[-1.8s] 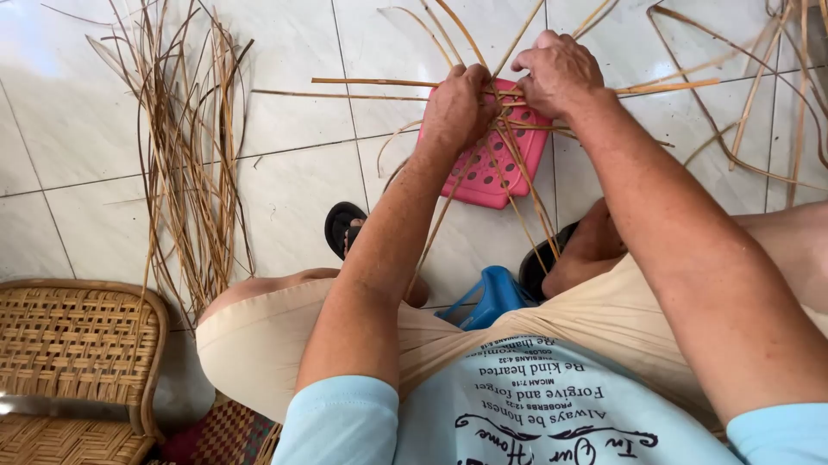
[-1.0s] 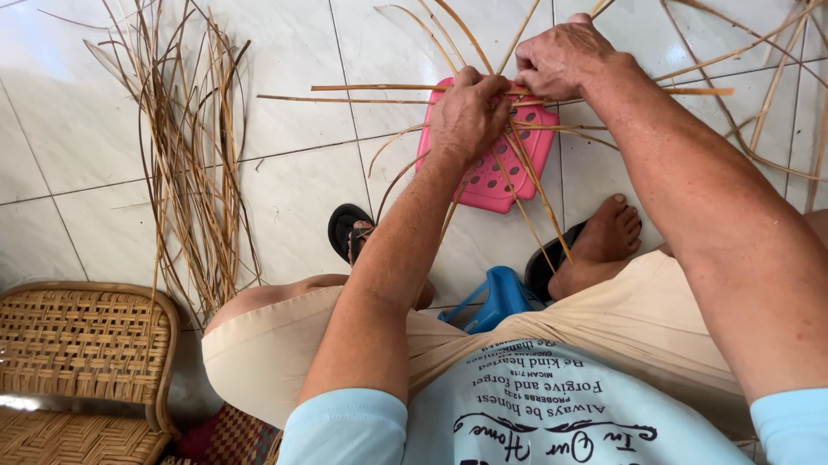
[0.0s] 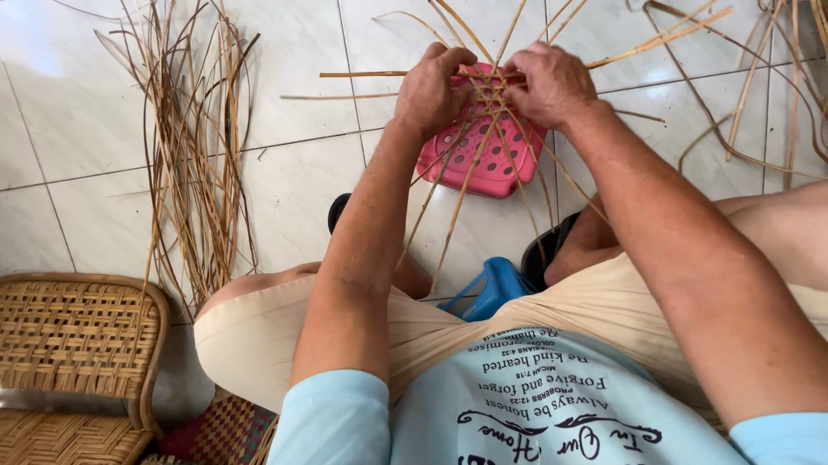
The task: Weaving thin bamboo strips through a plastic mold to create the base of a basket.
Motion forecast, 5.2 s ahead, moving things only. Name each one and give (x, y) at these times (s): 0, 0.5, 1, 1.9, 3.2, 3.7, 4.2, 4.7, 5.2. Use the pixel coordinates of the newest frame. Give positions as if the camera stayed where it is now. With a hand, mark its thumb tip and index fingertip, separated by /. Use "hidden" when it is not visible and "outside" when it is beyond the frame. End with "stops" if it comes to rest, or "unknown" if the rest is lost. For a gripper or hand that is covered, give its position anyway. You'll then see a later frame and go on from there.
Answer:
woven bamboo basket base: (488, 93) (488, 96) (491, 84) (496, 80) (459, 49) (470, 91) (471, 94) (471, 91) (471, 87)
thin bamboo strip: hidden hidden hidden (157, 213) (334, 10) (454, 83) (465, 78) (463, 73) (465, 70)
left hand: (473, 87)/(473, 64) (481, 115)/(473, 80) unknown
right hand: (503, 94)/(511, 74) (498, 107)/(502, 85) (495, 94)/(504, 70) (506, 95)/(513, 68) (486, 75)/(494, 56) (479, 107)/(497, 110) (472, 99)/(481, 83) (475, 99)/(476, 81) (476, 100)/(485, 90)

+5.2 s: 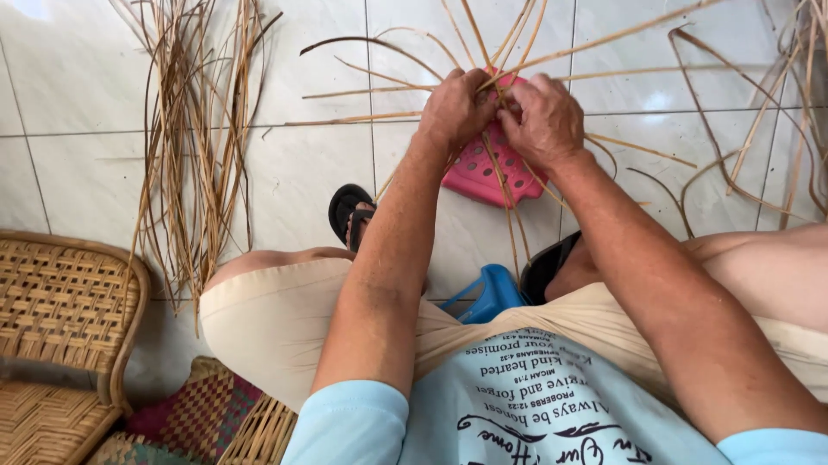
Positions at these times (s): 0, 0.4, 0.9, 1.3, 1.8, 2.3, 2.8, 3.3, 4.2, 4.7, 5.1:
woven bamboo basket base: (498, 98) (509, 92) (491, 113) (492, 123) (502, 122) (490, 125) (502, 126) (498, 121) (492, 131) (498, 130) (503, 123)
thin bamboo strip: (494, 80) (480, 44) (483, 64) (497, 98) (513, 97) (484, 98) (506, 97) (504, 94) (465, 70) (499, 100) (504, 99)
left hand: (494, 98)/(488, 88) (473, 42)/(479, 47) (482, 58)/(475, 67) (482, 93)/(481, 95) (504, 95)/(505, 95) (499, 100)/(469, 84) (500, 93)/(495, 94) (492, 96)/(487, 97) (459, 75)/(459, 81) (497, 103)/(496, 102) (505, 93)/(503, 94)
right hand: (502, 112)/(513, 104) (512, 111)/(531, 84) (496, 145)/(507, 105) (495, 146)/(504, 113) (501, 141)/(510, 109) (498, 148)/(506, 112) (504, 149)/(513, 117) (508, 126)/(520, 125) (493, 92)/(506, 94) (505, 106)/(511, 92) (509, 128)/(518, 93)

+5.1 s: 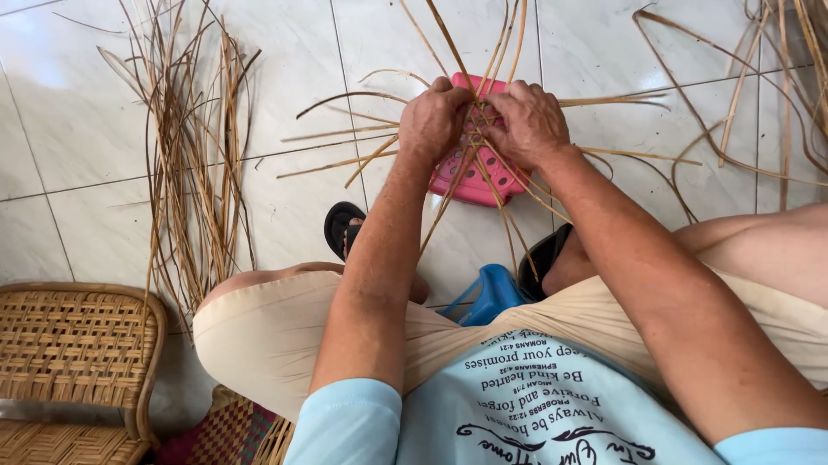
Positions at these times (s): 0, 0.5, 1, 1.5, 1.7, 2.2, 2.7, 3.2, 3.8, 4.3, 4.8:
left hand: (471, 98)/(470, 98) (476, 118)/(470, 90) (475, 120)/(469, 95) (477, 121)/(468, 97) (477, 121)/(469, 97) (472, 114)/(464, 94) (476, 118)/(449, 95) (460, 105)/(446, 102) (459, 100)/(457, 97) (468, 108)/(469, 97) (465, 109)/(467, 98)

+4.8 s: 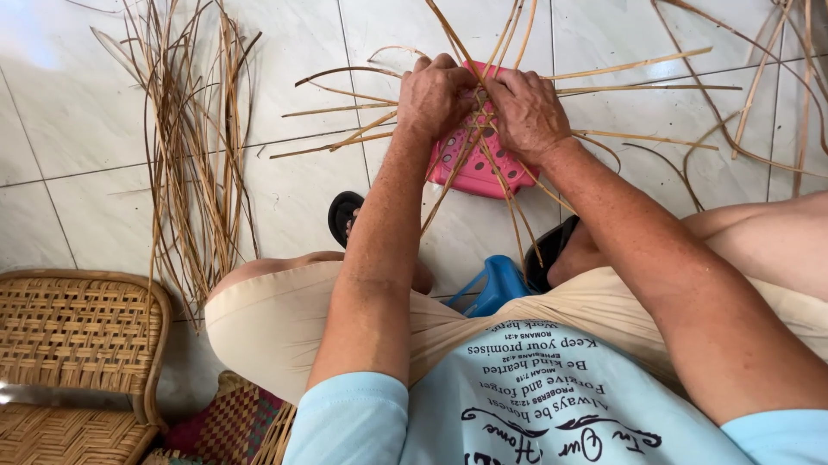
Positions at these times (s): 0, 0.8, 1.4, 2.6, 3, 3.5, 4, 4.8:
woven bamboo basket base: (481, 110) (476, 112) stops
left hand: (471, 94)/(474, 82) (472, 90)/(473, 83) (456, 104)/(430, 119) (475, 66)/(460, 59) (481, 70)/(453, 93) (458, 76)/(436, 35) (467, 89)/(470, 84) (473, 53)/(496, 50)
right hand: (503, 111)/(483, 77) (498, 109)/(479, 84) (496, 115)/(475, 83) (495, 125)/(472, 84) (494, 116)/(473, 82) (495, 114)/(474, 86) (491, 113)/(474, 87) (486, 121)/(473, 89)

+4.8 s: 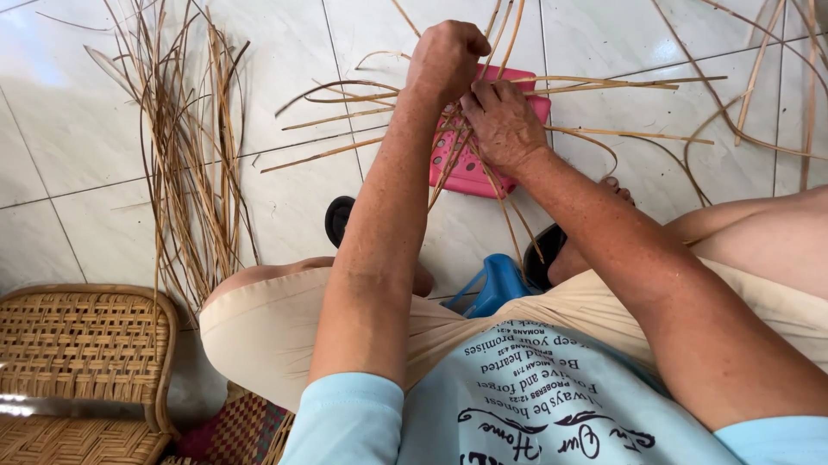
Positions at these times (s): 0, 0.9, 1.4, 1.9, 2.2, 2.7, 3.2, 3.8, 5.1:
woven bamboo basket base: (462, 116) (467, 114) (464, 115) (464, 114) (466, 113) (478, 100) (475, 103) stops
left hand: (462, 56)/(485, 51) (495, 54)/(473, 41) (465, 45)/(442, 10) outside (465, 72)/(468, 72) (475, 104)/(462, 80) (479, 115)/(465, 72) (457, 97)/(469, 68) (478, 129)/(458, 82)
right hand: (478, 123)/(464, 92) (475, 120)/(474, 105) (478, 121)/(473, 99) (481, 127)/(465, 86) (481, 135)/(463, 88) (500, 86)/(483, 63) (489, 103)/(476, 77) (495, 106)/(472, 83) (489, 106)/(463, 77)

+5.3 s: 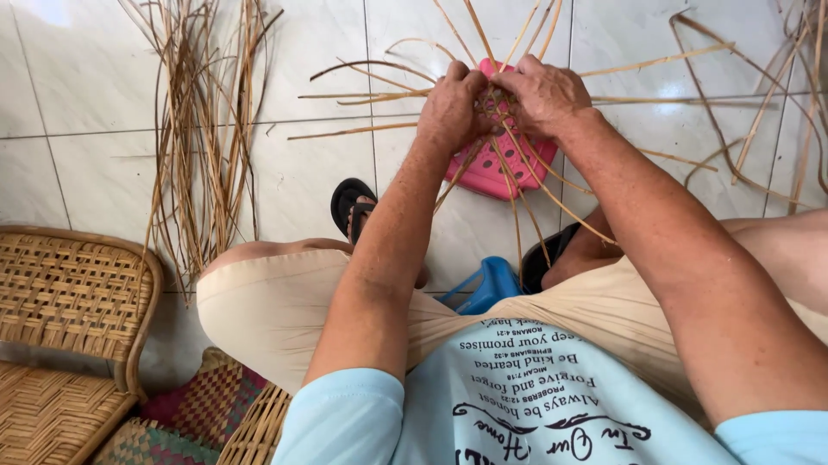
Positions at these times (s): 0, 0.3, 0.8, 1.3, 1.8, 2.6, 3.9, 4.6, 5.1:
woven bamboo basket base: (494, 103) (521, 80) outside (505, 65) (503, 63) (506, 90) (501, 91) (492, 113) (492, 97)
left hand: (499, 132)/(485, 85) (521, 85)/(503, 79) (570, 108)/(602, 78) (491, 146)/(477, 105) (505, 96)/(487, 87) (492, 131)/(485, 85) (497, 98)/(490, 45) (481, 107)/(480, 70) unknown
right hand: (510, 105)/(491, 79) (534, 87)/(533, 57) outside (517, 101)/(541, 56) (527, 140)/(526, 63) (507, 143)/(524, 98) (503, 116)/(504, 61) (491, 152)/(495, 95) (498, 139)/(501, 81)

